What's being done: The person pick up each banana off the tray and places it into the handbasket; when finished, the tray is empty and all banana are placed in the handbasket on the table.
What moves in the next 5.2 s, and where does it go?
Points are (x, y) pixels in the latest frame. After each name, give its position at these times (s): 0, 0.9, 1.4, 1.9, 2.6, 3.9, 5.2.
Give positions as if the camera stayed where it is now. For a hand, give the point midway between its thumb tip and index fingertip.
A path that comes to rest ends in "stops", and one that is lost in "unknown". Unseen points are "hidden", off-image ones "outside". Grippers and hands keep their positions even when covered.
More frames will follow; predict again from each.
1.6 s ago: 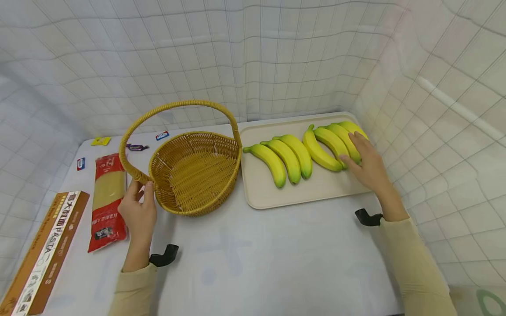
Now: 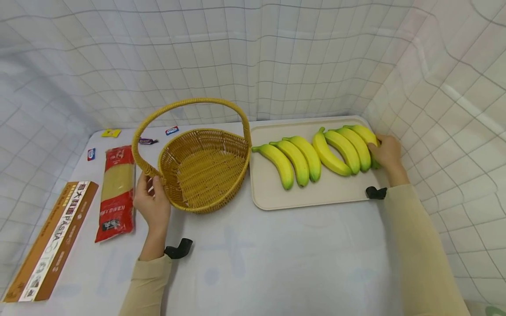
yellow-green banana: (367, 136) (248, 149) (202, 144) (210, 150) stops
yellow-green banana: (358, 145) (358, 145) (358, 145) (358, 145) (358, 145) (356, 142) (199, 152)
right hand: (363, 139) (254, 149) (206, 147) (213, 153) (264, 145) (351, 141) (201, 153)

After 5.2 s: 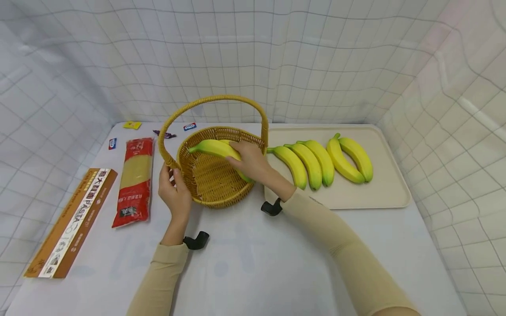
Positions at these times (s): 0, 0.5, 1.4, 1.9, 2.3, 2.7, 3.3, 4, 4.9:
yellow-green banana: (218, 148) (225, 152) (243, 155) stops
yellow-green banana: (359, 155) (359, 155) (359, 155) (359, 155) (359, 154) (363, 152) (327, 140) (213, 159) (216, 166)
right hand: (220, 150) (223, 158) (260, 153) (357, 143) (353, 150) (359, 152) (325, 146) (215, 159) (213, 166)

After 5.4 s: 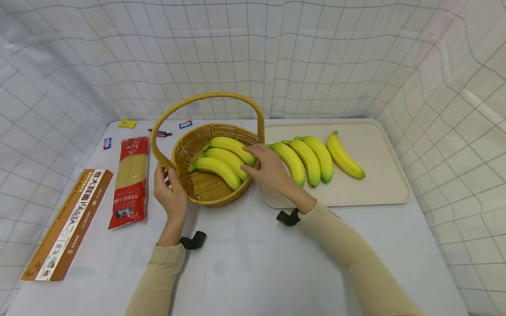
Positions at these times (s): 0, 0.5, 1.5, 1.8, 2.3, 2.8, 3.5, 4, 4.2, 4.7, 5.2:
yellow-green banana: (342, 158) (342, 158) (340, 155) (340, 154) (326, 154) (242, 168) (201, 180) (206, 184) stops
right hand: (235, 157) (331, 138) (336, 156) (335, 156) (322, 160) (244, 174) (199, 182) (225, 167) (263, 152) (322, 140) (318, 146)

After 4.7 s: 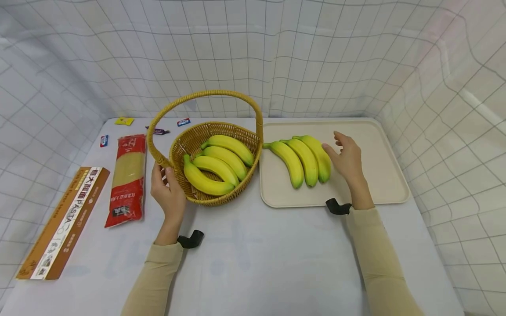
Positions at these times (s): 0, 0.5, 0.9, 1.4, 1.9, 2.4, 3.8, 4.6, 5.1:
yellow-green banana: (319, 154) (319, 154) (319, 153) (321, 148) (260, 149) (217, 134) (226, 145) stops
right hand: (321, 139) (316, 145) (313, 150) (318, 148) (268, 150) (224, 134) (314, 136) (303, 150) (300, 155)

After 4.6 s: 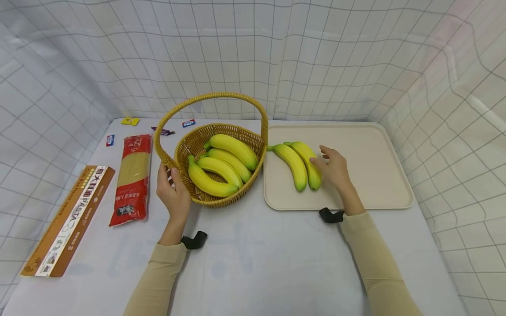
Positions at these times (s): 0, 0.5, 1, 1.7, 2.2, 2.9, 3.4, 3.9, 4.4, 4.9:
yellow-green banana: (308, 160) (307, 158) (311, 155) (283, 147) (222, 145) (221, 154) (230, 157) stops
right hand: (308, 153) (304, 158) (307, 156) (280, 151) (222, 147) (222, 154) (252, 149) (297, 144) (291, 151) (286, 157)

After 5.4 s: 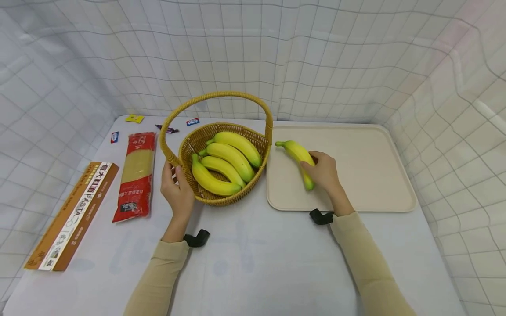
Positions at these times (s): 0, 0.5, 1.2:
yellow-green banana: (301, 157) (296, 163) (215, 155)
right hand: (297, 157) (293, 157) (218, 153)

